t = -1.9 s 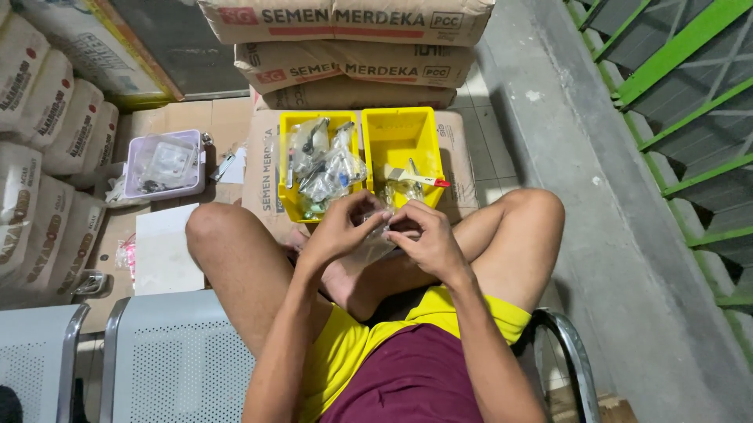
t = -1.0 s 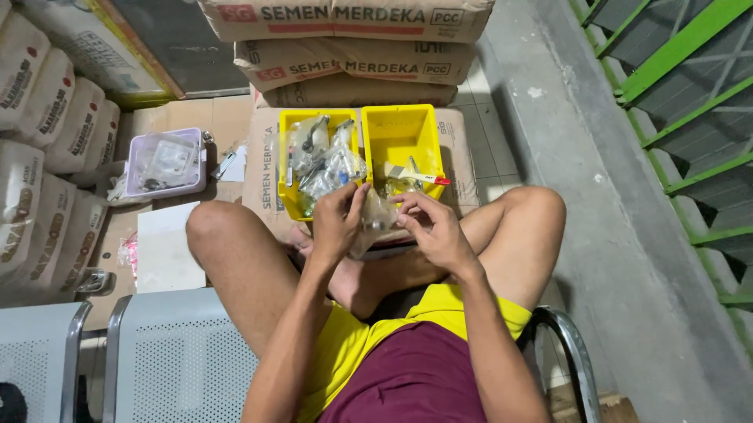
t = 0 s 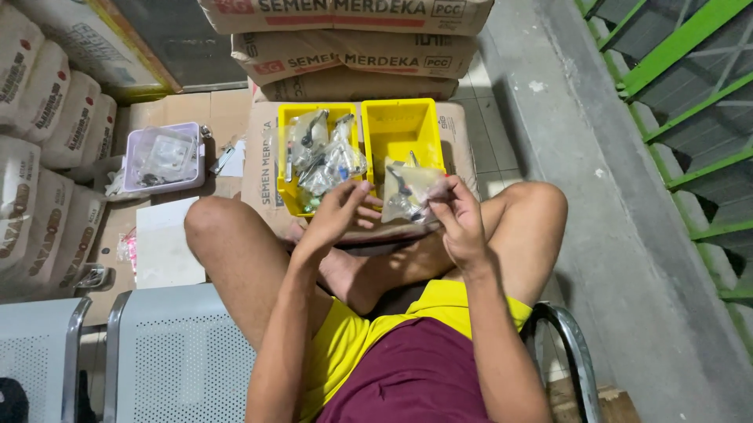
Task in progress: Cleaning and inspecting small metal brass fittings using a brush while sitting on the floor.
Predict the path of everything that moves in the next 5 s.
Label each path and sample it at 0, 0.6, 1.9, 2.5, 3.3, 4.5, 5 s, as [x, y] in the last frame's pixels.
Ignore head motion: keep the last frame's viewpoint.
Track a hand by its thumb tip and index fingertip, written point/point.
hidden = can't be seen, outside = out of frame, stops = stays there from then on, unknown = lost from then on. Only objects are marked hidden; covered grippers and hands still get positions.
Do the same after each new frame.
bagged metal faucet fitting: [408, 193] [386, 185] [365, 189] [362, 187] [368, 196] [433, 169] [403, 154]
left hand: [365, 185]/[372, 190] [374, 195]/[358, 176] [375, 199]/[364, 196] [379, 199]/[365, 190] [380, 204]/[368, 189] [354, 182]/[350, 172] [365, 195]/[360, 188]
right hand: [432, 200]/[432, 197] [418, 206]/[414, 202] [402, 199]/[404, 192] [393, 200]/[391, 190] [391, 194]/[388, 191] [446, 184]/[456, 174] [414, 181]/[409, 166]

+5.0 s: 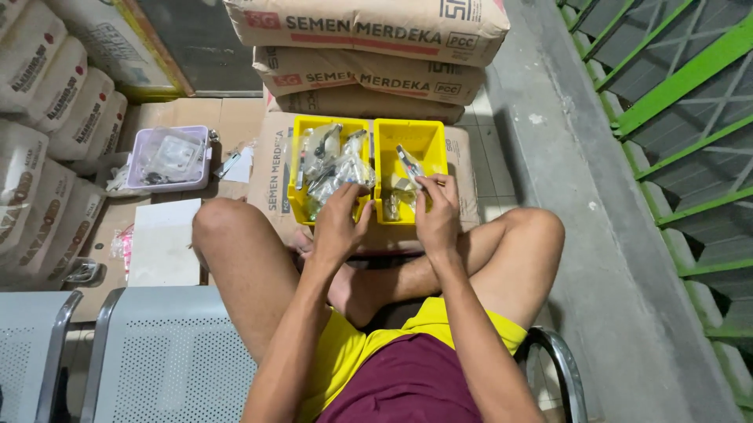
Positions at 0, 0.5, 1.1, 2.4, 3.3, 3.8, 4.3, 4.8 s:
clear plastic bag: hidden hidden [329, 165] [399, 262] [410, 257] [416, 264] [409, 271] [398, 254]
chrome faucet fitting with black handle: hidden hidden [324, 163] [400, 259] [404, 256] [412, 257] [403, 263] [384, 242]
left hand: [373, 204]/[368, 197] [325, 180]/[298, 154] [317, 177]/[316, 169] [391, 249]/[395, 244] [396, 251]/[394, 242] [407, 260]/[405, 260] [406, 270]/[403, 255] [377, 240]/[370, 227]
right hand: [419, 194]/[416, 180] [437, 198]/[441, 177] [411, 263]/[413, 239] [405, 263]/[407, 252] [425, 254]/[425, 251] [424, 254]/[424, 252] [416, 260]/[418, 258] [412, 262]/[416, 238]

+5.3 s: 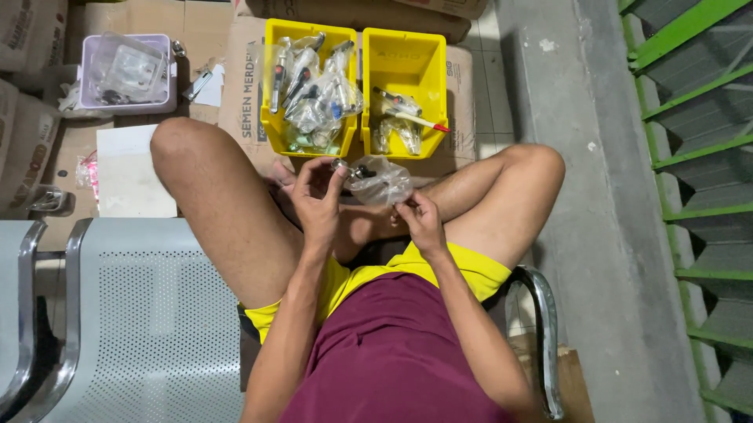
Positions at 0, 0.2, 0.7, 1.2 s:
clear plastic bag: [381, 182] [397, 178] [432, 96] [401, 96]
chrome faucet fitting with black handle: [355, 173] [328, 164] [336, 172] [356, 174]
left hand: [344, 169]/[333, 158] [314, 165]/[306, 159] [310, 166]/[309, 163] [346, 169]/[329, 162]
right hand: [397, 205]/[395, 203] [420, 195]/[417, 197] [430, 145]/[433, 136] [429, 140]/[445, 114]

